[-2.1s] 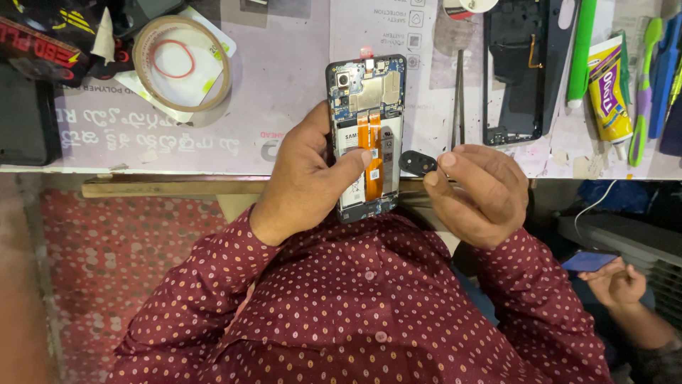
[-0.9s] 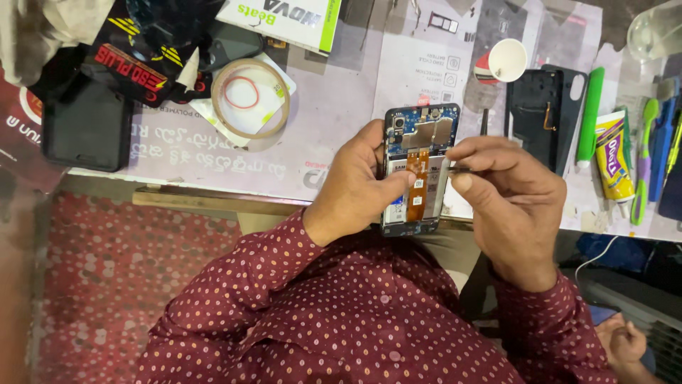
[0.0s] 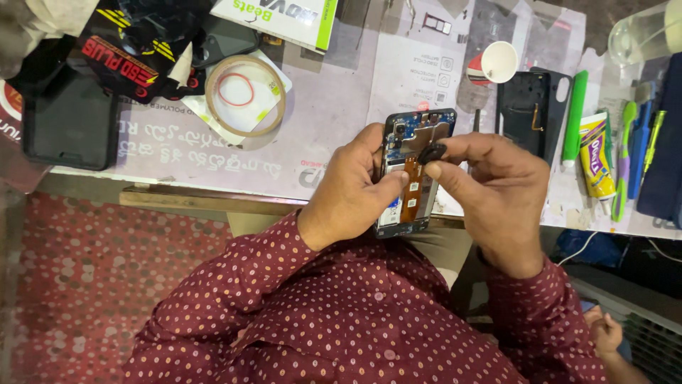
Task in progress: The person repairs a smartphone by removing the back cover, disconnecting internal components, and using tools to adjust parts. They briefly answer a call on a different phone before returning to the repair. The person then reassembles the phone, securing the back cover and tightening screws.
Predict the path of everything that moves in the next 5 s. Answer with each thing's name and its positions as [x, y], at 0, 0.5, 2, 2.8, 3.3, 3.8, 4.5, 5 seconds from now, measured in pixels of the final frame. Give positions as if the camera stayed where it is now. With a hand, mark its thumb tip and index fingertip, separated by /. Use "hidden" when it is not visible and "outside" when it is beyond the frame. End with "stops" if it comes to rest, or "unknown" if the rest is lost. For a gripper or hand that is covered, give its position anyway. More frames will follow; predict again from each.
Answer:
small black camera lens cover: [432, 154] [441, 169] [448, 152] [463, 176] [453, 181] [437, 173] [419, 135] [417, 140]
left hand: [405, 175]/[411, 142] [409, 180]/[411, 154] [410, 177]/[418, 143] [409, 176]/[415, 145] [410, 175]/[415, 148] [409, 175]/[420, 145] [409, 164]/[423, 147] [411, 157]/[428, 139]
right hand: [436, 168]/[444, 148] [448, 172]/[447, 178] [446, 163]/[458, 144] [476, 177]/[485, 191] [467, 193]/[462, 203] [453, 170]/[456, 172] [438, 131]/[428, 121] [433, 133]/[429, 122]

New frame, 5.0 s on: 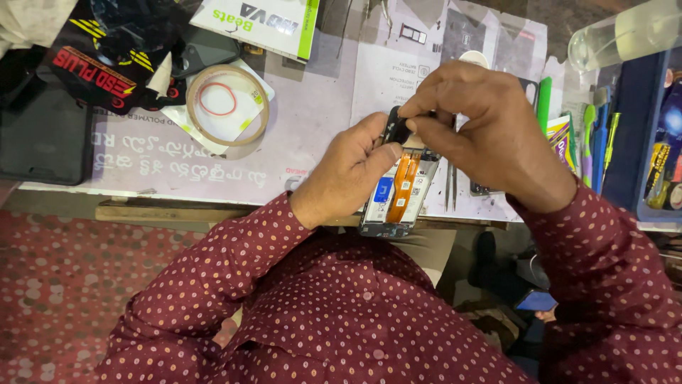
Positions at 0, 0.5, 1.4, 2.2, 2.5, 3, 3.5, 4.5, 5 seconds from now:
opened smartphone: [403, 174] [411, 174] [414, 173] [436, 168] [439, 165] [434, 165] [405, 141] [411, 151] [410, 151]
small black camera lens cover: [400, 131] [406, 134] [408, 135] [434, 135] [435, 132] [437, 126] [417, 99] [448, 142] [442, 140]
left hand: [394, 150]/[410, 132] [402, 155]/[405, 149] [405, 155]/[401, 152] [429, 147]/[425, 146] [445, 142]/[429, 145] [434, 142]/[416, 141] [412, 117]/[400, 119] [390, 138]/[416, 120] [388, 137]/[417, 119]
right hand: [415, 124]/[410, 113] [423, 134]/[424, 107] [424, 130]/[423, 112] [449, 155]/[459, 104] [448, 142]/[453, 108] [447, 135]/[457, 112] [414, 125]/[434, 82] [455, 149]/[470, 133] [452, 146]/[462, 125]

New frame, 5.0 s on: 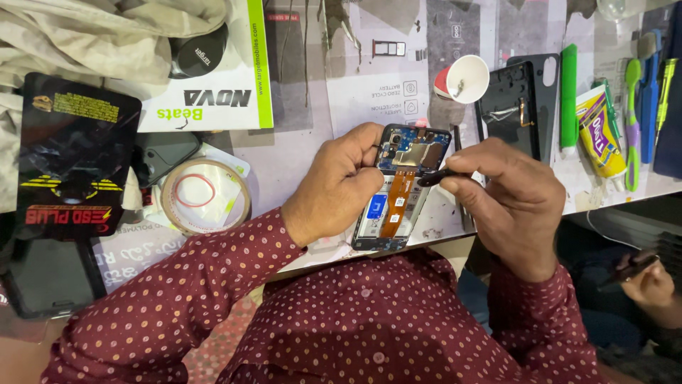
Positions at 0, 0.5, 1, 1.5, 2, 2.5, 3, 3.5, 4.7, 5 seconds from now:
small black camera lens cover: [433, 178] [435, 188] [427, 164] [451, 197] [440, 208] [439, 209] [434, 208] [434, 209] [429, 204] [429, 204]
black phone mid-frame housing: [509, 113] [509, 113] [509, 113] [509, 113] [509, 113] [509, 113] [509, 113] [509, 113] [522, 132] [513, 129]
right hand: [445, 181]/[453, 161] [446, 190]/[450, 174] [443, 165]/[443, 151] [469, 198]/[468, 183] [454, 212]/[454, 195] [453, 213]/[451, 196] [446, 211]/[444, 199] [441, 210]/[443, 198] [524, 160]/[564, 143] [544, 149]/[558, 133]

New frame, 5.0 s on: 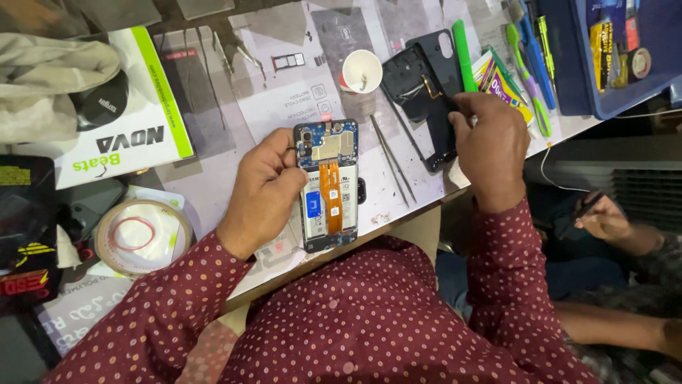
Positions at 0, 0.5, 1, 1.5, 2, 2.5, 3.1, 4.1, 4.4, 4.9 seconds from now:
opened smartphone: [328, 186] [330, 186] [333, 184] [328, 184] [338, 186] [332, 176] [333, 177] [324, 166] [305, 168] [320, 175]
small black camera lens cover: [361, 191] [361, 191] [361, 191] [361, 191] [361, 191] [361, 191] [361, 191] [361, 191] [361, 191] [378, 202]
black phone mid-frame housing: [422, 107] [449, 115] [370, 153] [341, 176] [345, 175] [342, 160] [341, 161] [326, 159] [304, 163] [324, 168]
left hand: [300, 175]/[319, 152] [303, 172]/[322, 151] [313, 163]/[325, 151] [309, 165]/[325, 147] [309, 169]/[323, 147] [305, 162]/[313, 135] [306, 162]/[314, 133] [300, 148]/[303, 125] [276, 150]/[283, 131] [297, 155]/[303, 134]
right hand: [452, 116]/[458, 99] [496, 122]/[494, 107] [387, 221]/[372, 217] [308, 265]/[301, 243] [322, 240]/[358, 165] [337, 219]/[358, 155] [335, 217]/[368, 145] [376, 187]/[392, 147] [396, 201]/[397, 188] [376, 207]/[380, 193]

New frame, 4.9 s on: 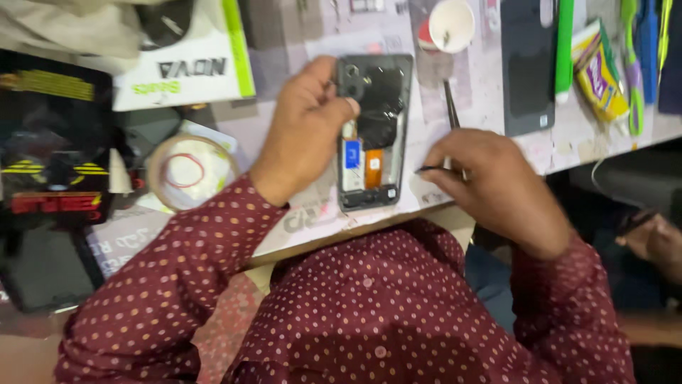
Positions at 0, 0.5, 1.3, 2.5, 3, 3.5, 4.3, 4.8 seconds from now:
opened smartphone: [373, 132] [374, 136] [366, 129] [388, 154] [336, 166] [353, 155] [373, 163] [369, 158]
small black camera lens cover: [428, 170] [358, 82] [473, 106] hidden [465, 116] stops
black phone mid-frame housing: [373, 130] [374, 133] [367, 126] [388, 152] [336, 164] [353, 155] [373, 163] [369, 158]
left hand: [353, 107]/[365, 85] [356, 112]/[372, 91] [343, 112]/[359, 88] [369, 119]/[378, 111] [314, 131]/[313, 125] [332, 140]/[275, 94] [331, 151]/[335, 124] [343, 154]/[343, 136]
right hand: [424, 175]/[432, 161] [379, 79]/[373, 66] [481, 97]/[481, 84] [425, 126]/[431, 82] [339, 250]/[347, 172] [394, 206]/[376, 163] [405, 190]/[407, 162] [397, 181]/[401, 157]

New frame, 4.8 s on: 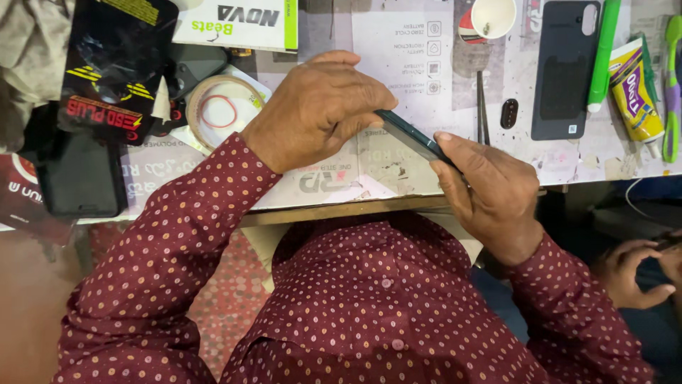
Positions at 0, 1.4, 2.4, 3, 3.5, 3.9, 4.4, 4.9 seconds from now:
opened smartphone: [410, 132] [416, 136] [413, 128] [423, 123] [420, 137] [410, 138] [409, 141] [426, 146]
black phone mid-frame housing: [410, 132] [416, 136] [413, 128] [423, 123] [420, 137] [410, 138] [409, 141] [426, 146]
left hand: [385, 124]/[388, 107] [379, 120]/[381, 103] [360, 97]/[373, 77] [357, 111]/[360, 92] [368, 140]/[388, 94] [477, 153]/[466, 140] [480, 156]/[460, 148] [435, 155]/[432, 133]
right hand: [434, 162]/[443, 135] [454, 172]/[469, 152] [437, 199]/[474, 162] [456, 162]/[488, 109] [450, 154]/[477, 128] [452, 157]/[475, 127] [461, 163]/[469, 140] [459, 167]/[468, 146]

